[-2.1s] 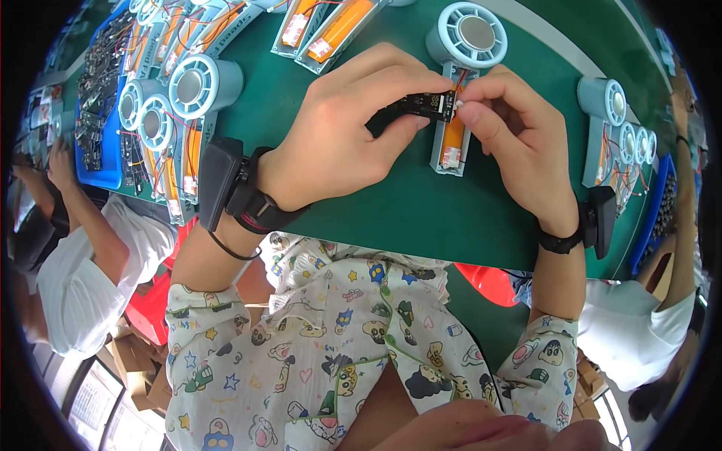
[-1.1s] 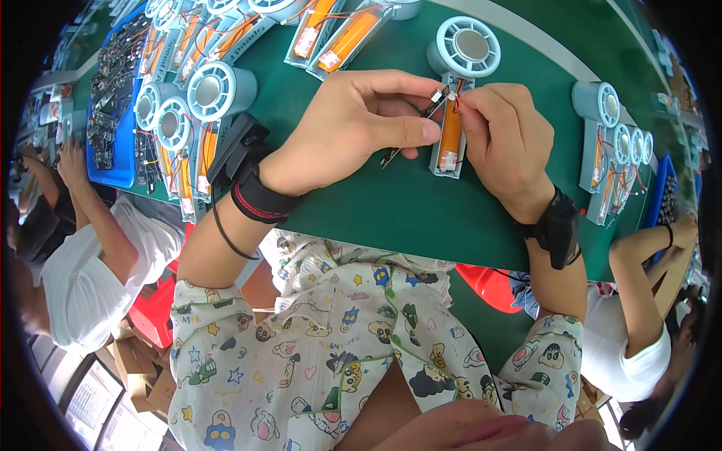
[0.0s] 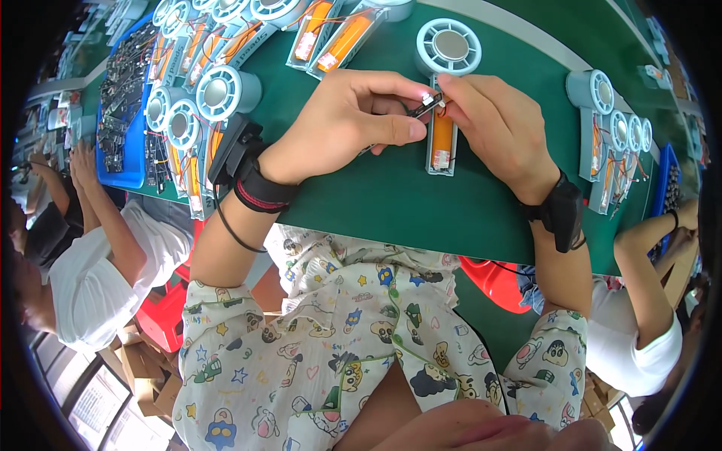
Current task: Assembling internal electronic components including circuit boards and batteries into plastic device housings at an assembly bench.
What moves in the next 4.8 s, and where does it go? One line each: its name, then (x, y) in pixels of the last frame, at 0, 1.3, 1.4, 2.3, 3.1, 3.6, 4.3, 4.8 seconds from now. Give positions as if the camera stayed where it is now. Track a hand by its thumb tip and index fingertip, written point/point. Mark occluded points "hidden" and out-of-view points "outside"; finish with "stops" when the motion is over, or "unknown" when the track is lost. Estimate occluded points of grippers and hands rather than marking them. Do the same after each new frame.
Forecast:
light blue fan housing with orange battery: (444, 90) (444, 90) (444, 90) (444, 90) (457, 72) outside hidden hidden
black circuit board: (413, 115) (417, 118) (419, 118) (419, 126) (466, 99) hidden hidden hidden
bunch of black circuit boards: hidden hidden hidden (154, 168) (154, 168) (154, 168) (166, 165) (170, 167)
left hand: (417, 129)/(430, 103) (432, 125)/(427, 95) (433, 126)/(427, 96) (424, 106)/(420, 91) (461, 92)/(441, 85) (508, 67)/(492, 62) (483, 54)/(471, 50) (226, 167)/(234, 163)
right hand: (453, 104)/(450, 89) (466, 100)/(459, 83) (467, 103)/(461, 86) (463, 118)/(460, 101) (466, 68)/(465, 64) (519, 24)/(535, 29) (187, 146)/(169, 160) (189, 146)/(173, 156)

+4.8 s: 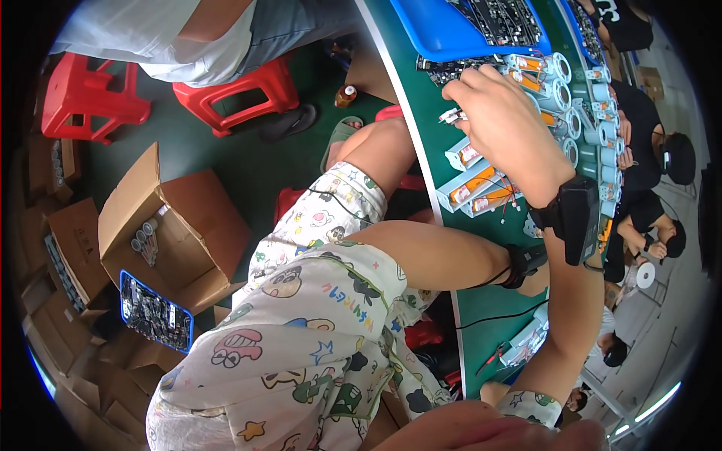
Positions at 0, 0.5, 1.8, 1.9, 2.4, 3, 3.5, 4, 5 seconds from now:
bunch of black circuit boards: (463, 107) (608, 117) (549, 300) (544, 292) (555, 302) stops
light blue fan housing with orange battery: (562, 246) (562, 246) (544, 262) (544, 262) (532, 278) (545, 286) (536, 286) stops
light blue fan housing with orange battery: (570, 235) (570, 235) (559, 249) (559, 248) (554, 235) stops
black circuit board: hidden hidden hidden hidden hidden (544, 264) (544, 252) (543, 274) (534, 278)
left hand: (427, 142)/(423, 141) (533, 273)/(528, 271) (523, 254)/(540, 244) (525, 253)/(541, 242) (510, 279)/(518, 269) (559, 270)/(553, 272) (548, 263)/(539, 261) (549, 274)/(541, 275) (540, 279)/(536, 276)
right hand: (469, 116)/(456, 95) (587, 105)/(603, 87) (544, 286)/(559, 285) (532, 276)/(546, 275) (531, 293)/(546, 300) (513, 296)/(521, 306) (519, 276)/(533, 271) (534, 278)/(539, 278) (535, 280)/(542, 283)

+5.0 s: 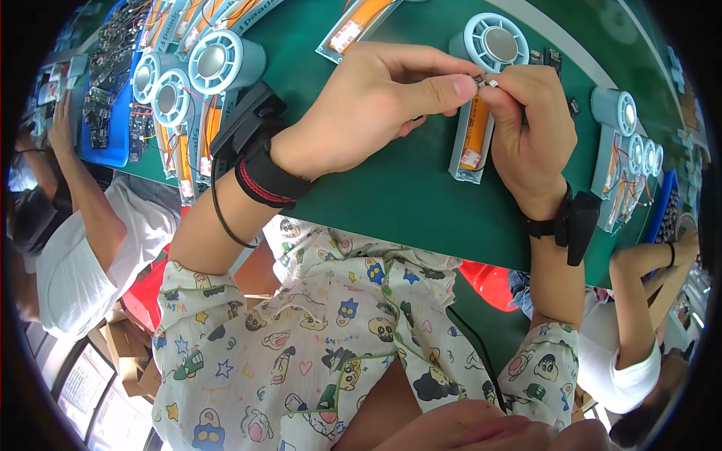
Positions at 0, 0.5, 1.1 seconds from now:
black circuit board: (463, 86) (444, 75) (447, 82)
left hand: (464, 80)/(477, 75) (467, 83)/(485, 52) (463, 108)/(504, 93)
right hand: (472, 85)/(492, 75) (491, 87)/(496, 71) (491, 94)/(493, 79)

